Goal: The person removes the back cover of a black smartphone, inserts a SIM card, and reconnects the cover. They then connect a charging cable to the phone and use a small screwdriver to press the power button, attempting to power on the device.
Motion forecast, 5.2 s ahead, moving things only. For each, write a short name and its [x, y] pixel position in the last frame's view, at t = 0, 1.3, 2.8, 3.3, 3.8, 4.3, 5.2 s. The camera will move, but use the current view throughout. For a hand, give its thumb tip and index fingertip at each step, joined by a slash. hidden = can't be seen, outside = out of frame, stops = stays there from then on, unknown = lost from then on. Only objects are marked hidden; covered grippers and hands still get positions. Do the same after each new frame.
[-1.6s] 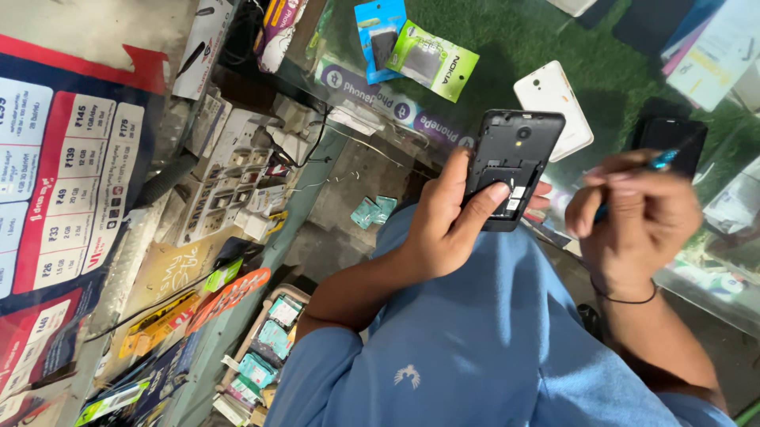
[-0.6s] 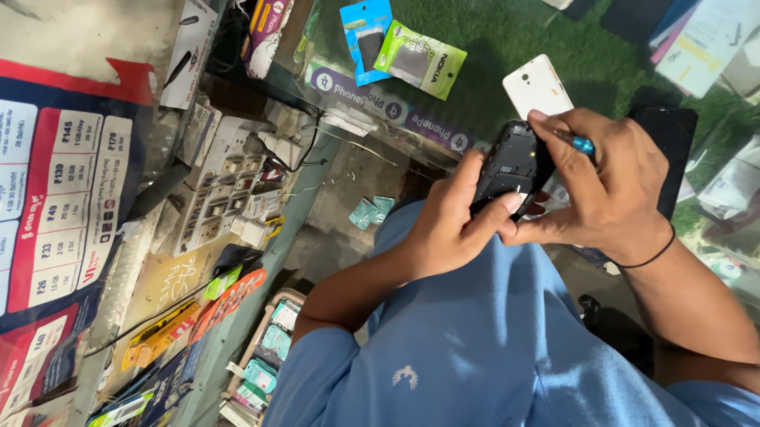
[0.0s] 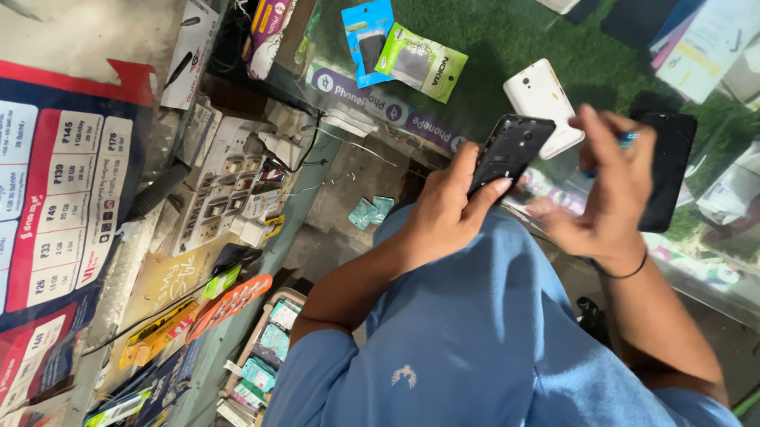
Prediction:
black smartphone without back cover: [508, 157] [473, 162] [479, 166] stops
small blue screwdriver: [620, 142] [536, 218] [520, 227] [515, 231] [515, 232] stops
left hand: [503, 181]/[488, 162] [448, 180]/[450, 157] [457, 180]/[457, 162] stops
right hand: [533, 207]/[582, 121] [512, 208]/[509, 199] [485, 205]/[504, 200] stops

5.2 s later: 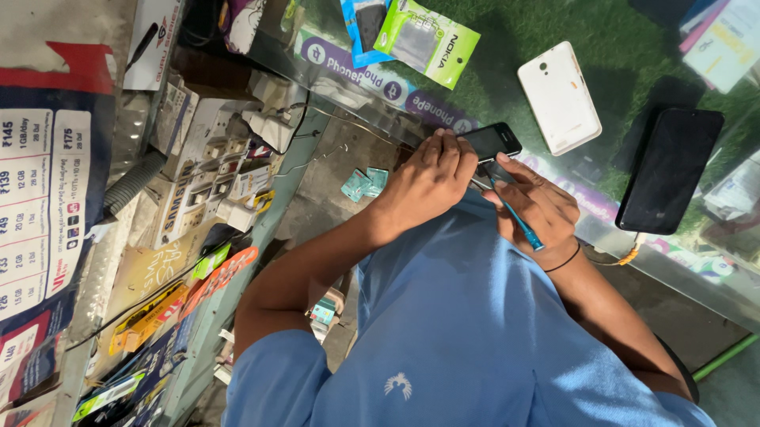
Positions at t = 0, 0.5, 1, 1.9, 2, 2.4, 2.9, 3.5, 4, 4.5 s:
black smartphone without back cover: [481, 145] [482, 143] [482, 144] [480, 145] [480, 143] [480, 143] [480, 143] [480, 142] [481, 133] [467, 117]
small blue screwdriver: [515, 217] [515, 216] [517, 216] [514, 215] [514, 215] [515, 215] [515, 215] [515, 214] [565, 189] [535, 172]
left hand: [456, 159]/[457, 139] [458, 157]/[459, 138] [458, 157]/[458, 138] [456, 159]/[458, 138] [456, 159]/[458, 138] [456, 159]/[457, 138] [457, 157]/[457, 138] [456, 158]/[457, 139] [452, 150]/[456, 135] [458, 136]/[447, 128]
right hand: [488, 186]/[503, 182] [490, 186]/[503, 182] [489, 185]/[504, 180] [487, 186]/[502, 181] [487, 185]/[502, 180] [487, 185]/[502, 180] [486, 186]/[501, 180] [487, 183]/[501, 179] [530, 173]/[542, 167] [516, 152]/[498, 148]

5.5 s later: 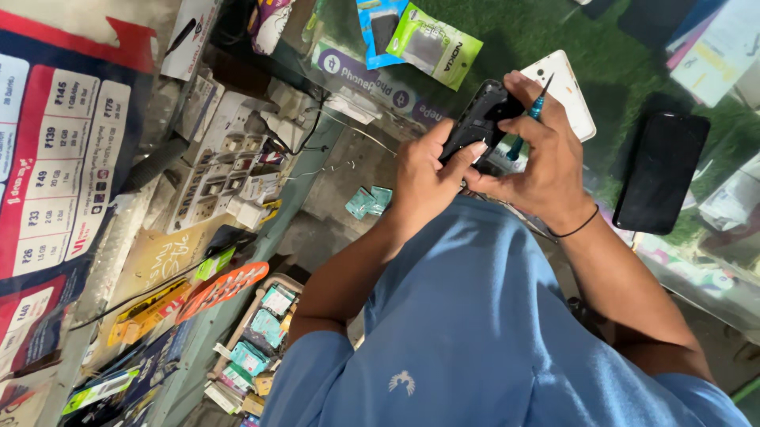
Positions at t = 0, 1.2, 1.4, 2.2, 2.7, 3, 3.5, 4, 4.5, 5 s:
black smartphone without back cover: [480, 125] [486, 198] [486, 212] [484, 162] [495, 154] [482, 158] [477, 190] [499, 202] [510, 187] [508, 185]
small blue screwdriver: [532, 116] [557, 176] [555, 182] [516, 168] [522, 153] [516, 151] [483, 154] [531, 161] [549, 150] [547, 150]
white charging cable: hidden hidden hidden hidden hidden [304, 175] [301, 168] [349, 240] [352, 209] [360, 161]
left hand: [480, 143]/[466, 146] [466, 203]/[505, 178] [473, 215]/[514, 204] [481, 176]/[474, 155] [478, 172]/[463, 172] [426, 172]/[409, 164] [328, 165]/[320, 165] [418, 271]/[419, 275] [419, 270]/[420, 275] [401, 217]/[390, 184]
right hand: [459, 164]/[513, 117] [473, 237]/[537, 178] [482, 253]/[527, 190] [484, 183]/[488, 165] [486, 173]/[491, 148] [477, 171]/[480, 151] [465, 198]/[473, 179] [495, 204]/[505, 175] [514, 171]/[520, 155] [511, 170]/[518, 159]

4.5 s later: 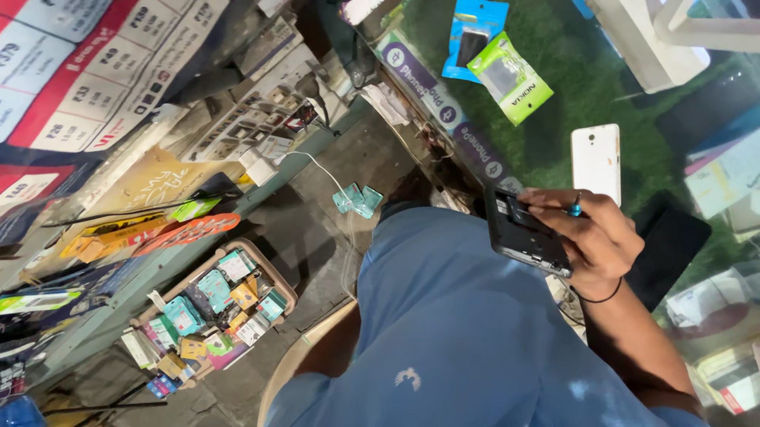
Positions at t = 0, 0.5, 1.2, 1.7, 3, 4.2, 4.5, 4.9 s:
black smartphone without back cover: [527, 231] [526, 229] [524, 250] [514, 255] [520, 252] [517, 243] stops
small blue screwdriver: [575, 210] [572, 209] [560, 228] [552, 237] [570, 235] [564, 231] stops
white charging cable: [347, 202] [417, 161] [470, 241] [469, 249] [466, 235] [416, 169] [425, 163] [414, 177]
left hand: [389, 280]/[387, 286] [416, 226]/[417, 191] [497, 268]/[507, 251] [509, 288]/[518, 271] [448, 234]/[479, 214] [478, 255]/[483, 238] [485, 255]/[493, 238] [492, 259]/[492, 243]
right hand: [537, 218]/[546, 205] [534, 216]/[543, 209] [515, 248]/[536, 226] [521, 255]/[528, 234] [537, 234]/[543, 227] [534, 237]/[542, 229] stops

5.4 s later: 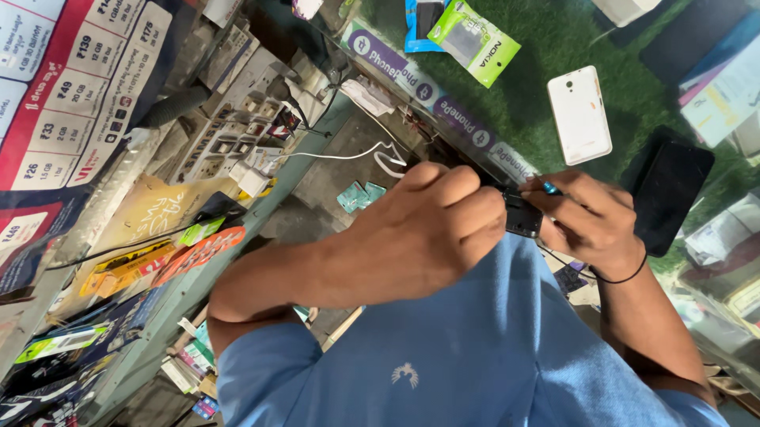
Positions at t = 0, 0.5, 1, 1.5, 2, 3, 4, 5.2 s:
black smartphone without back cover: [519, 215] [516, 217] [474, 198] [457, 172] [441, 159] [424, 141] [408, 115] [408, 121]
small blue screwdriver: [550, 189] [515, 190] [509, 194] [488, 166] [468, 155] hidden hidden [434, 116]
white charging cable: [382, 149] [382, 149] [449, 109] [410, 53] [391, 44] [383, 47] [356, 8] [353, 20]
left hand: [477, 238]/[480, 226] [480, 220]/[475, 203] [457, 143]/[451, 121] [442, 120]/[444, 115] [427, 108]/[427, 106] [403, 89]/[404, 90] [387, 56]/[389, 57] [384, 79]/[387, 82]
right hand: [529, 203]/[533, 195] [496, 231]/[512, 217] [476, 214]/[476, 197] [463, 183]/[467, 177] [443, 170]/[448, 165] [427, 149]/[432, 145] [411, 119]/[417, 117] [409, 131]/[419, 125]

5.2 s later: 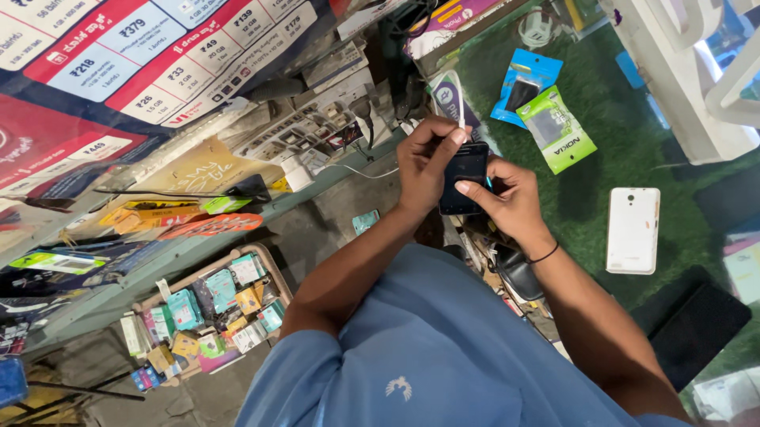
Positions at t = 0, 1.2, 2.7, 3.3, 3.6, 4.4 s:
black smartphone without back cover: [464, 178] [468, 168] [471, 168] stops
left hand: [458, 135]/[460, 138] [459, 124]/[462, 127] [462, 123]/[464, 125] [459, 118]/[461, 123] [459, 114]/[459, 120] [460, 108]/[459, 114]
right hand: [461, 187]/[471, 185] [469, 176]/[480, 177] [471, 173]/[479, 173] [471, 171]/[479, 175] [471, 167]/[480, 172] [474, 161]/[482, 169]

